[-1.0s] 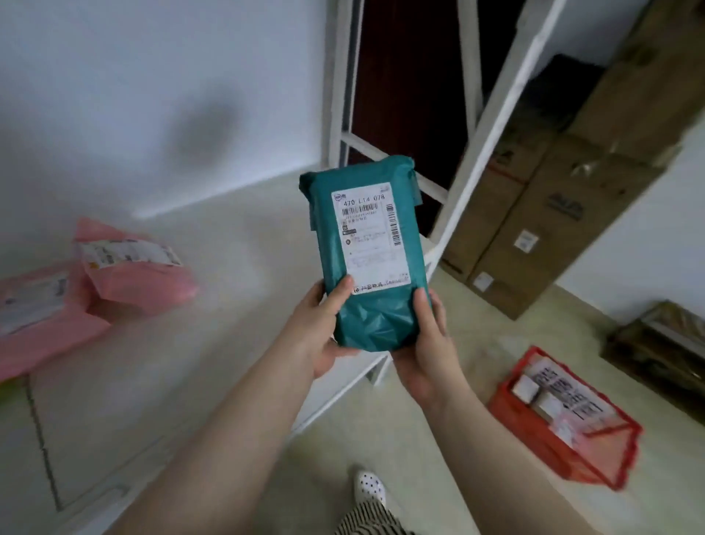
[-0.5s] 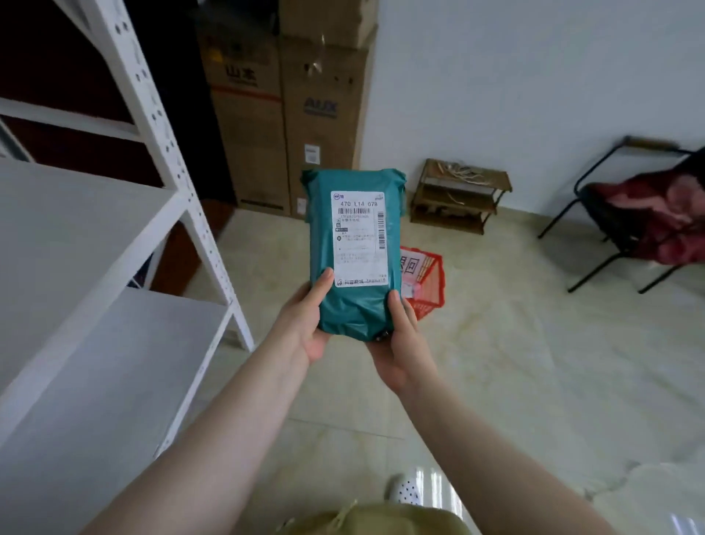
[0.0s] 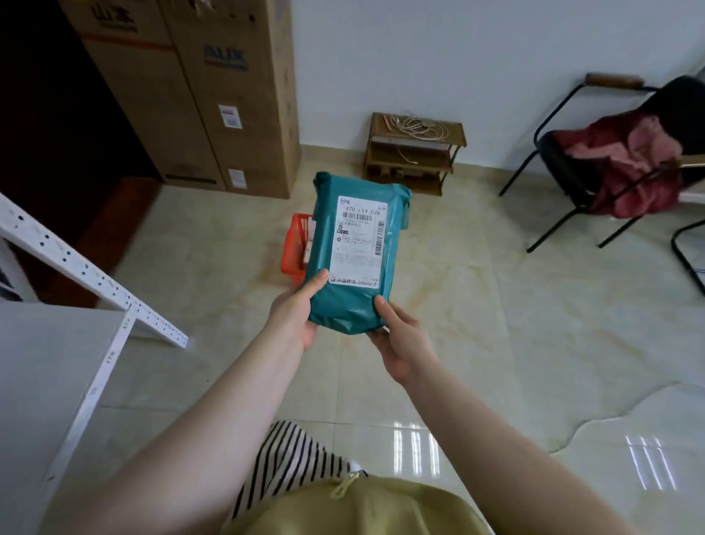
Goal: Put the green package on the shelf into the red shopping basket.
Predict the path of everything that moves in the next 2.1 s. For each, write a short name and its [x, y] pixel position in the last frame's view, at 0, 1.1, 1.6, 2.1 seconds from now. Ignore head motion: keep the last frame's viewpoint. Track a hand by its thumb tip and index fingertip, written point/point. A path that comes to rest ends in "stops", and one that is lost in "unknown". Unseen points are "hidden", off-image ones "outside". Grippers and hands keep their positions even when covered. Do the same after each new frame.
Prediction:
green plastic mailer package: [356, 253] [368, 204] [359, 250] [357, 268]
left hand: [331, 274]/[330, 277] [358, 204]/[349, 216] [348, 250]/[348, 257] [346, 269]/[344, 276]
right hand: [375, 301]/[367, 300] [378, 215]/[380, 222] [366, 260]/[367, 265] [362, 277]/[369, 279]

